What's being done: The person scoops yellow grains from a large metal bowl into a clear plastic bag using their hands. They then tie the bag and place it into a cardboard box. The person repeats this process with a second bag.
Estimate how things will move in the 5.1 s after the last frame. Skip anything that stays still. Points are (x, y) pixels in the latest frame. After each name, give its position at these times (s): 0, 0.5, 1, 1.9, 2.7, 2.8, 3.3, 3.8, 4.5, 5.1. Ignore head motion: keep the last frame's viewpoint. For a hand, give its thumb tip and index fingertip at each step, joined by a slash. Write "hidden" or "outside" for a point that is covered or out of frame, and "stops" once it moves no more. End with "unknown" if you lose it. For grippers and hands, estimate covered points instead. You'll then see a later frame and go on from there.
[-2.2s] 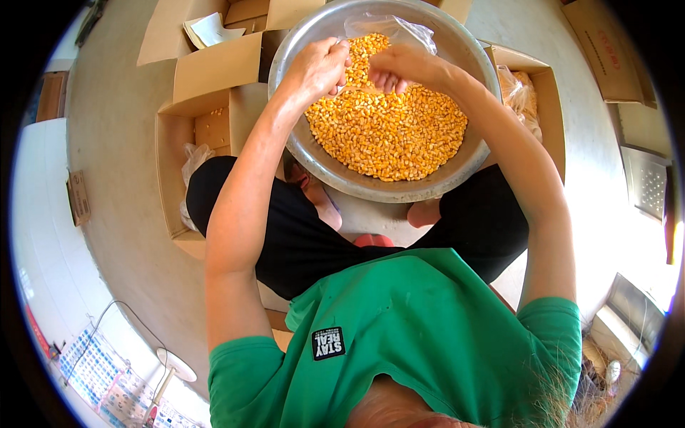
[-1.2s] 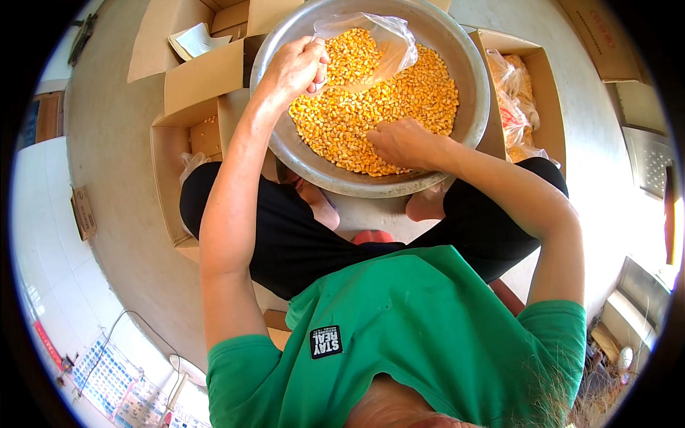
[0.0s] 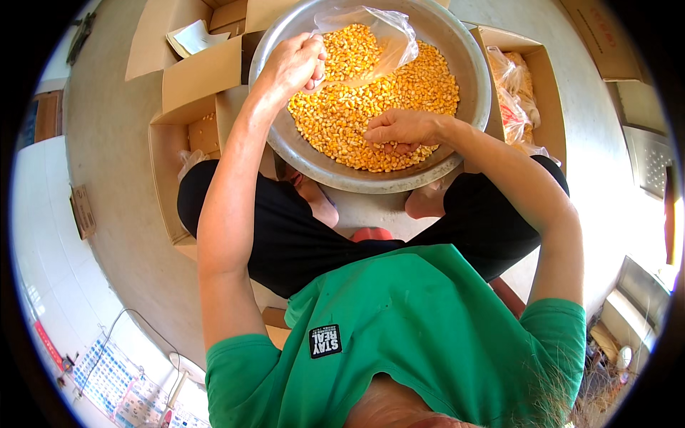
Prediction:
clear plastic bag of corn kernels: (362, 47) (360, 38) (345, 50) (359, 44) (359, 45) (360, 45) (360, 45) (359, 41) (345, 52) (358, 44)
right hand: (368, 139)/(379, 149) (349, 64)/(362, 77) (345, 41)/(338, 27) (321, 148)/(306, 133) (356, 165)/(360, 154) (359, 163)/(365, 153) (364, 145)/(369, 146) (352, 85)/(357, 87) (345, 37)/(351, 43) (374, 91)/(375, 81)

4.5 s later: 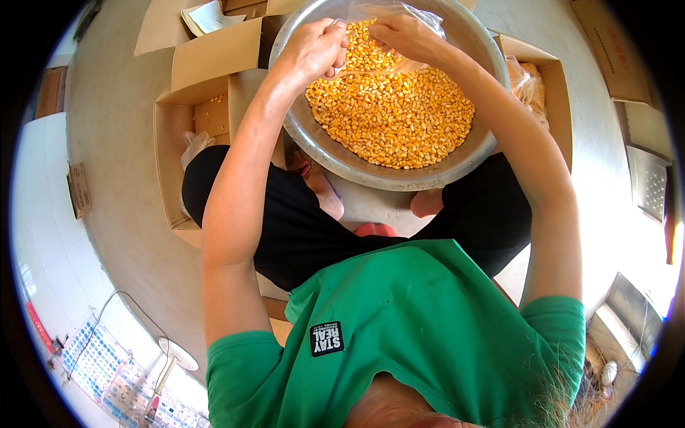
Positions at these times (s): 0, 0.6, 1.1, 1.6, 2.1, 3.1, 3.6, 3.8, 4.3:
clear plastic bag of corn kernels: (375, 45) (388, 39) (387, 40) (389, 42) (388, 43) (377, 50) (369, 46) (389, 40) (390, 39)
right hand: (372, 30)/(376, 37) (393, 87)/(395, 77) (374, 126)/(374, 119) (382, 159)/(391, 149) (379, 154)/(388, 149) (370, 34)/(374, 31) (375, 49)/(374, 49) (362, 95)/(359, 92) (346, 125)/(343, 117)

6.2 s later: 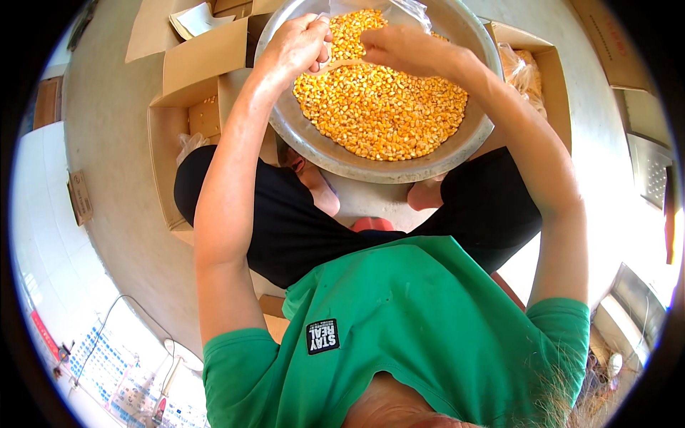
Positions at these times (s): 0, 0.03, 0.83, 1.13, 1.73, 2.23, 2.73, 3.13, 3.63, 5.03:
clear plastic bag of corn kernels: (363, 27) (359, 28) (361, 33) (374, 32) (376, 32) (374, 32) (375, 32) (373, 32) (358, 43) (372, 32)
right hand: (366, 57)/(376, 50) (364, 49)/(376, 43) (375, 31)/(386, 33) (391, 76)/(399, 76) (381, 128)/(388, 120) (374, 151)/(386, 141) (377, 143)/(386, 136) (369, 104)/(382, 97) (341, 24)/(348, 21) (352, 146)/(354, 134)

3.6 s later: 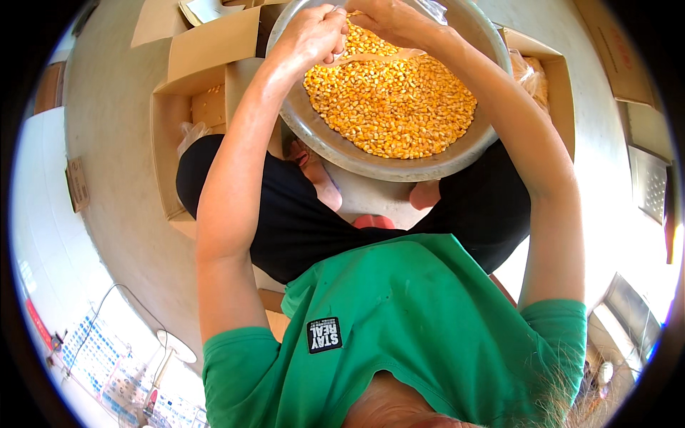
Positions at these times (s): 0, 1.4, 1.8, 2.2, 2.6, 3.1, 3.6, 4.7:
clear plastic bag of corn kernels: (375, 39) (389, 29) (392, 30) (391, 31) (391, 31) (390, 29) (376, 40) (392, 33)
right hand: (358, 19)/(365, 17) (361, 141)/(363, 130) (385, 142)/(391, 131) (383, 152)/(393, 140) (389, 145)/(395, 139) (379, 74)/(388, 71) (362, 15)/(367, 13) (419, 128)/(427, 129)

